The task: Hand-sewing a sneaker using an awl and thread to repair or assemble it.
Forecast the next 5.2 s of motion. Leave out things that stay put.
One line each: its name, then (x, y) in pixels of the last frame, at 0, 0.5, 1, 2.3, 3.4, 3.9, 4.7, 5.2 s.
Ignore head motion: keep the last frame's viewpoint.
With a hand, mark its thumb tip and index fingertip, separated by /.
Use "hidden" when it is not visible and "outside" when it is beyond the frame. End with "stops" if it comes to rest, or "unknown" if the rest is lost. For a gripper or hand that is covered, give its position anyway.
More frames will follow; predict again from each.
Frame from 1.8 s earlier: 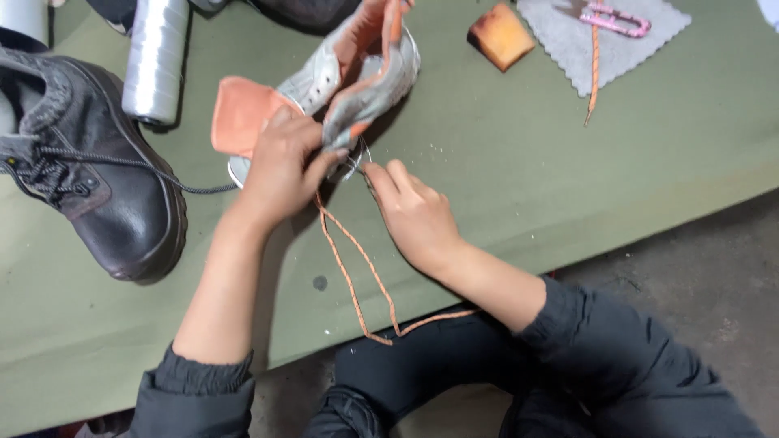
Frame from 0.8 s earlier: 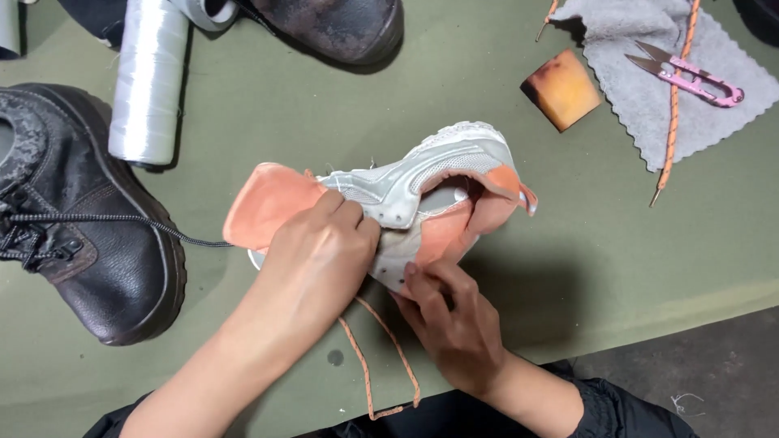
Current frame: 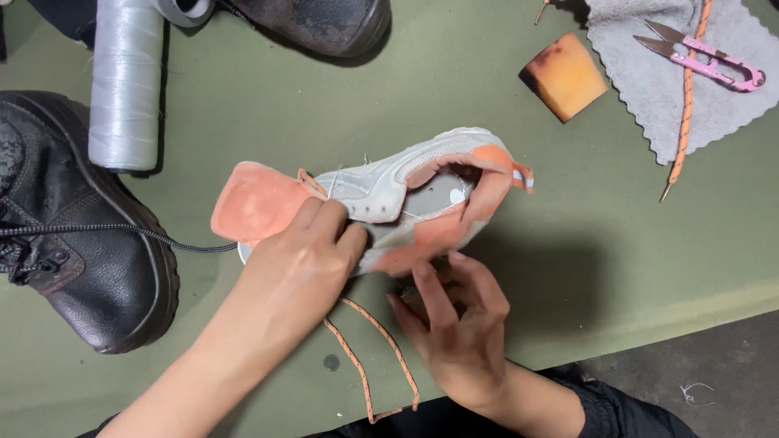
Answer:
grey and orange sneaker: (389, 204) (383, 210) (387, 258) (369, 245) (372, 251) (340, 217) (386, 170) (388, 171)
wooden-handled awl: (411, 299) (409, 293) hidden hidden hidden (394, 312) (417, 272) (415, 276)
white sewing thread: (333, 185) (343, 186) hidden (335, 253) (325, 281) (308, 238) (392, 253) (394, 256)
left hand: (338, 259)/(336, 261) (311, 253)/(315, 261) (302, 307)/(305, 310) (329, 288)/(322, 291) (330, 304)/(317, 322) (320, 285)/(315, 274) (375, 215)/(341, 216) (379, 212)/(339, 212)
right hand: (408, 292)/(423, 266) (394, 297)/(426, 220) (400, 323)/(410, 332) (382, 318)/(427, 272) (395, 345)/(404, 322) (387, 322)/(402, 309) (414, 279)/(398, 243) (412, 284)/(398, 242)

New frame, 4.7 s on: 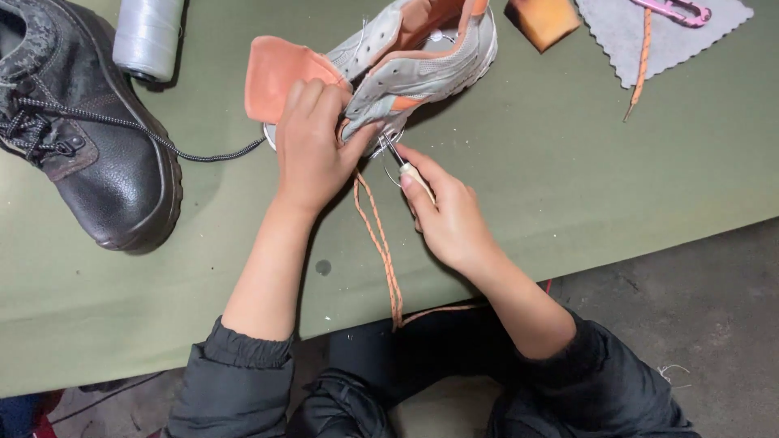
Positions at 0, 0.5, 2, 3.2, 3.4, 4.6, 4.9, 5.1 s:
wooden-handled awl: (413, 178) (411, 181) (417, 185) (446, 192) (456, 180) (449, 154) stops
white sewing thread: (389, 168) (391, 171) (388, 172) (406, 188) (401, 182) stops
left hand: (377, 125)/(347, 115) (381, 118)/(345, 114) (387, 117)/(357, 117) (387, 114)/(358, 105) stops
right hand: (409, 181)/(396, 152) (408, 183)/(396, 151) (412, 186)/(402, 160) (446, 206)/(438, 166) (457, 196)/(449, 173) (453, 161)/(441, 150) (446, 162)/(429, 147) (449, 162)/(436, 145)

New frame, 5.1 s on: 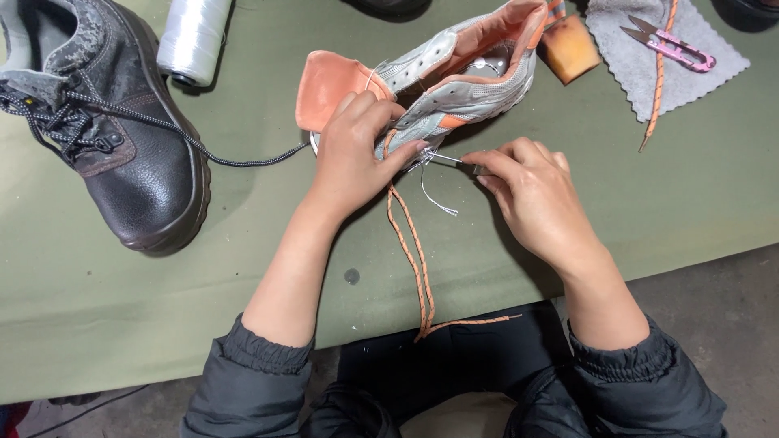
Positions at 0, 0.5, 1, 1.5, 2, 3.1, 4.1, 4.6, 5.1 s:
wooden-handled awl: (478, 169) (471, 173) (461, 201) (463, 203) (558, 162) (468, 193) (467, 194) (470, 189) (460, 198)
white sewing thread: (428, 195) (428, 195) (432, 192) (438, 191) (453, 162) stops
right hand: (481, 178)/(468, 162) (472, 184)/(458, 167) (460, 210)/(452, 184) (460, 210)/(454, 184) (550, 169)/(559, 142) (471, 205)/(460, 183) (462, 208)/(454, 181) (469, 196)/(459, 173) (462, 209)/(449, 183)

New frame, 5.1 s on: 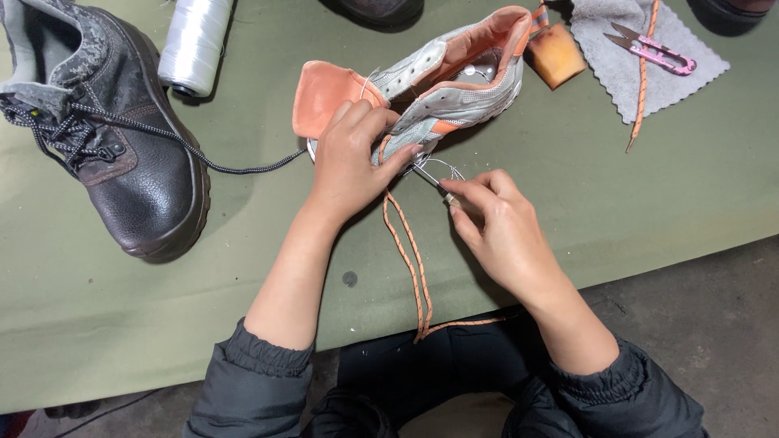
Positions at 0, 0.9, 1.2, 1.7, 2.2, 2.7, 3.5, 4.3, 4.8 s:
wooden-handled awl: (453, 201) (450, 206) (449, 206) (457, 201) (532, 160) (543, 178) stops
white sewing thread: (446, 167) (450, 167) (449, 166) (438, 169) (451, 167) (429, 163) stops
left hand: (416, 149)/(397, 126) (417, 148)/(397, 127) (416, 149)/(398, 127) (417, 149)/(398, 126) (408, 139)/(399, 122) (372, 108)/(373, 84) (342, 101)/(331, 89) (349, 105)/(337, 90) (346, 104)/(329, 90)
right hand: (455, 212)/(442, 186) (453, 220)/(444, 195) (453, 220)/(445, 193) (458, 214)/(453, 184) (530, 174)/(533, 146) (429, 176)/(431, 162) (439, 156)/(437, 165) (442, 149)/(442, 161) (443, 149)/(443, 163)

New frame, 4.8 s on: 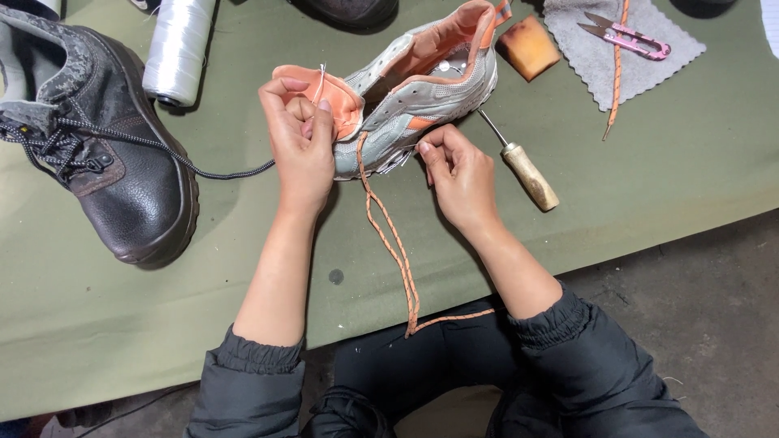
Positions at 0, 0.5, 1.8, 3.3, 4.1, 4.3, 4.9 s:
wooden-handled awl: (522, 168) (522, 168) (458, 185) (444, 190) (433, 187) stops
white sewing thread: (407, 152) (418, 151) (396, 169) stops
left hand: (323, 104)/(305, 91) (252, 90)/(284, 59) (383, 110)/(357, 114) (395, 133)/(357, 120) (393, 124)/(370, 122) stops
right hand: (423, 144)/(424, 158) (438, 144)/(433, 145) (449, 190)/(451, 166) (434, 193)/(429, 161) (423, 189)/(418, 167) stops

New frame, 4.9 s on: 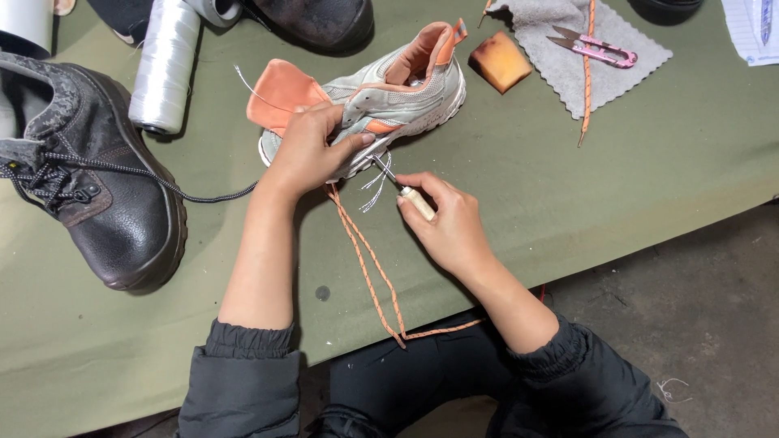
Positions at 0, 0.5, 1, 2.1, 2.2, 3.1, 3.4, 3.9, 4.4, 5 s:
wooden-handled awl: (414, 201) (406, 184) (398, 179) (389, 175) (388, 174) (379, 169) (399, 177) (402, 173) (394, 182) (403, 183)
left hand: (370, 143)/(349, 140) (370, 145)/(347, 142) (371, 141)/(350, 144) (374, 145)/(351, 142) (378, 146)/(351, 142) (380, 146)/(353, 151) stops
right hand: (404, 203)/(398, 182) (414, 197)/(397, 180) (406, 196)/(395, 181) (404, 198)/(395, 182) (405, 199)/(394, 180) (399, 196)/(387, 174) (404, 182)/(390, 176) (408, 177)/(394, 168) (397, 188)/(386, 175) (405, 191)/(385, 169)

